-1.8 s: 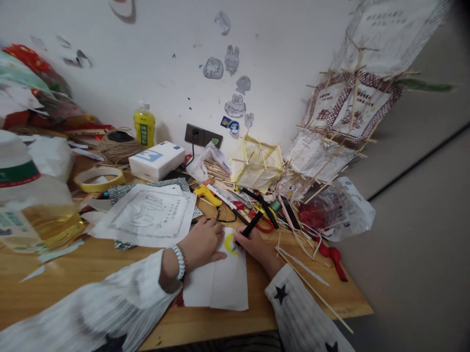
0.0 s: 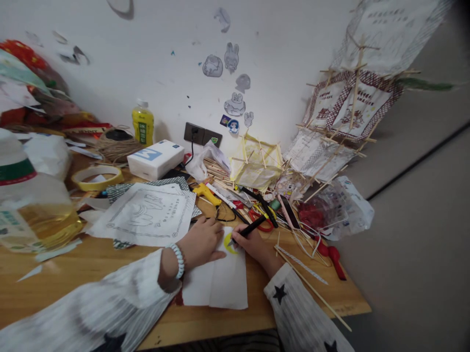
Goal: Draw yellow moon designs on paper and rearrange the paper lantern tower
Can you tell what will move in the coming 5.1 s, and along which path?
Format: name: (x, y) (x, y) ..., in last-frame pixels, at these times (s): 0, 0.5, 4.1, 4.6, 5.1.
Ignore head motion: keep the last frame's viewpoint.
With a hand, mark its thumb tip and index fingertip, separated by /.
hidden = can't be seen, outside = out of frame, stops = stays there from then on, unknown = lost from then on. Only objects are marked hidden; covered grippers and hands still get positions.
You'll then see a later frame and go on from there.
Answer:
black marker with yellow end: (250, 228) (250, 227) (267, 225) (279, 224) (244, 235)
white paper with yellow moon drawing: (216, 271) (216, 271) (233, 239) (234, 239) (236, 240)
left hand: (225, 255)/(221, 238) (226, 255)/(220, 239) (205, 219)/(209, 213) (212, 223)/(216, 215) (216, 223)/(218, 215)
right hand: (231, 235)/(233, 239) (232, 235)/(234, 240) (263, 209)/(261, 204) (262, 210)/(255, 213) (229, 234)/(224, 236)

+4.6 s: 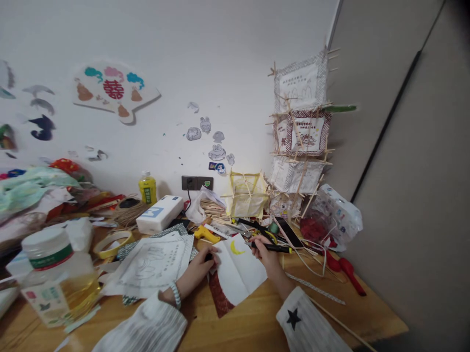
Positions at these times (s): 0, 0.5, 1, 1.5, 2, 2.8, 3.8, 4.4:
black marker with yellow end: (273, 247) (243, 267) stops
right hand: (255, 238)/(251, 242) (229, 269)/(226, 272) (229, 271)/(228, 275) stops

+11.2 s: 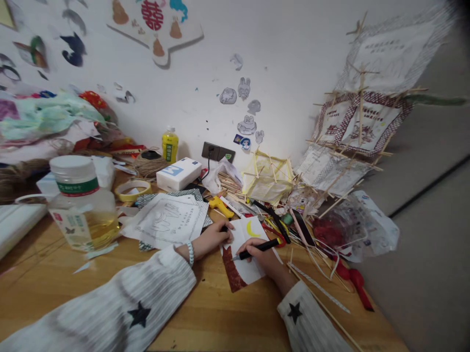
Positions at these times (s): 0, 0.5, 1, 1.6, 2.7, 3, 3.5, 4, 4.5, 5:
black marker with yellow end: (258, 248) (260, 246) (254, 256) stops
right hand: (245, 248)/(239, 254) (248, 241)/(242, 249) (240, 257)/(237, 262) (241, 256)/(237, 262) (241, 256)/(239, 263) (241, 255)/(239, 262) (241, 257)/(239, 265) stops

